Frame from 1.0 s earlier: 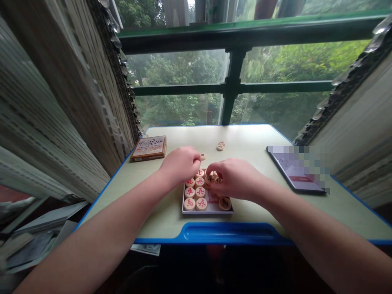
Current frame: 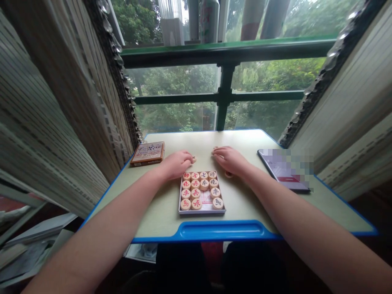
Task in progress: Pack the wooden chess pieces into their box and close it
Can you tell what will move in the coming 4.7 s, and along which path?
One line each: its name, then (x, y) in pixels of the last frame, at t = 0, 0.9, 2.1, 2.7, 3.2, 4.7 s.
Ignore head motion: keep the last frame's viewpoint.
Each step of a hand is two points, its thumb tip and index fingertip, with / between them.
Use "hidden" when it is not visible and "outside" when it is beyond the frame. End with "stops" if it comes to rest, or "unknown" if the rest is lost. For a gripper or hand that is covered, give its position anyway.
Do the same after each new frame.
round wooden chess piece: (214, 154) (216, 157) hidden (212, 155) (201, 167) (206, 191)
left hand: (189, 161)/(193, 166) (191, 161)/(192, 159) stops
right hand: (214, 155)/(211, 155) (214, 157)/(213, 155) (208, 161)/(213, 161) (208, 156)/(214, 155) (201, 170)/(201, 165) (205, 199)/(202, 191)

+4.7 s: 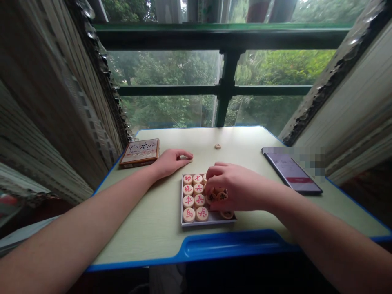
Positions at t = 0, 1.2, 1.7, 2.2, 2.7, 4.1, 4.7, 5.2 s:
round wooden chess piece: (183, 157) (189, 153) (201, 159) (207, 167) (208, 174) (212, 200) stops
left hand: (191, 160)/(193, 159) (192, 156)/(192, 146) (203, 163)/(204, 152) (205, 173)/(208, 160) (208, 178)/(212, 168) (207, 191)/(214, 192) (210, 208)/(218, 215) (205, 196)/(214, 204)
right hand: (211, 207)/(207, 197) (215, 177)/(209, 182) (206, 165)/(206, 167) (207, 168)/(211, 172) (208, 175)/(212, 178) (225, 161)/(216, 169) (223, 161)/(215, 170) (227, 156)/(225, 161)

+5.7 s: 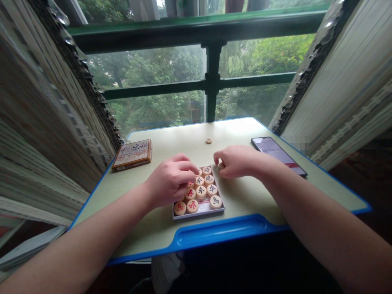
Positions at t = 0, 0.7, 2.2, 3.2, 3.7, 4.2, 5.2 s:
open box of wooden chess pieces: (198, 193) (198, 193) (198, 193) (198, 193) (195, 195) (195, 184) (193, 179)
round wooden chess piece: (220, 165) (207, 150) (195, 153) (197, 169) hidden hidden hidden
left hand: (187, 177)/(194, 185) (190, 163)/(193, 160) (191, 160)/(194, 146) (202, 174)/(201, 161) (180, 196)/(174, 182) (175, 190)/(169, 183) (192, 186)/(188, 176)
right hand: (224, 171)/(218, 166) (206, 154)/(205, 152) (196, 158)/(198, 155) (199, 169)/(198, 164) (209, 199)/(205, 180) (200, 204)/(202, 169) (200, 197)/(203, 176)

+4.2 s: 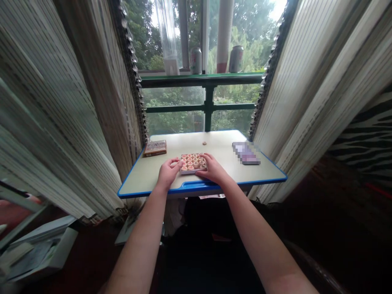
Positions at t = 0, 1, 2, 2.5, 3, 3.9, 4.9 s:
left hand: (184, 161)/(180, 161) (193, 163)/(190, 159) (186, 156)/(182, 151) (177, 152)/(180, 155) (183, 156)/(185, 160) (184, 158)/(185, 162) (198, 173)/(186, 151)
right hand: (196, 173)/(198, 155) (197, 170)/(199, 159) (197, 166)/(193, 166) (197, 168)/(194, 168) (194, 170)/(194, 169) (194, 167)/(194, 168) (206, 149)/(206, 140)

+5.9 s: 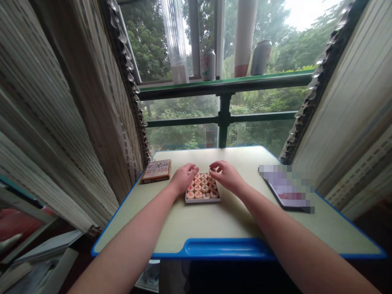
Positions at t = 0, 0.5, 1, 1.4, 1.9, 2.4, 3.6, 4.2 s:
round wooden chess piece: (213, 170) (205, 174) (202, 176) (204, 182) (200, 194) (202, 200) hidden hidden
left hand: (198, 168)/(197, 166) (207, 174)/(206, 169) (203, 173)/(203, 170) (204, 176)/(204, 175) (205, 180)/(205, 180) (198, 187)/(202, 188) (200, 193)/(204, 195) (200, 189)/(204, 190)
right hand: (210, 172)/(208, 169) (201, 178)/(205, 169) (204, 175)/(204, 166) (209, 184)/(206, 175) (206, 192)/(204, 184) (206, 199)/(203, 193) (210, 194)/(206, 193) (206, 193)/(204, 188)

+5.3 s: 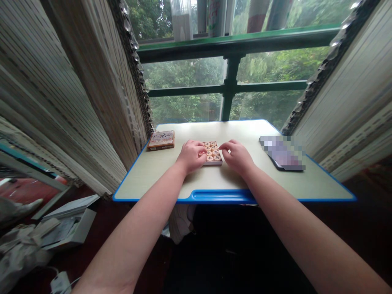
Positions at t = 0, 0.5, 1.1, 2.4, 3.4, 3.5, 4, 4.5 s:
left hand: (204, 154)/(208, 154) (183, 146)/(193, 148) (195, 151)/(200, 151) (192, 151)/(200, 149) (195, 151)/(200, 155) (195, 151)/(200, 155) (194, 152)/(200, 155) (196, 155)/(200, 159)
right hand: (223, 149)/(217, 150) (213, 150)/(208, 152) (207, 151)/(203, 153) (204, 148)/(202, 148) (209, 151)/(203, 155) (209, 151)/(204, 155) (209, 152)/(204, 158) (207, 155)/(204, 160)

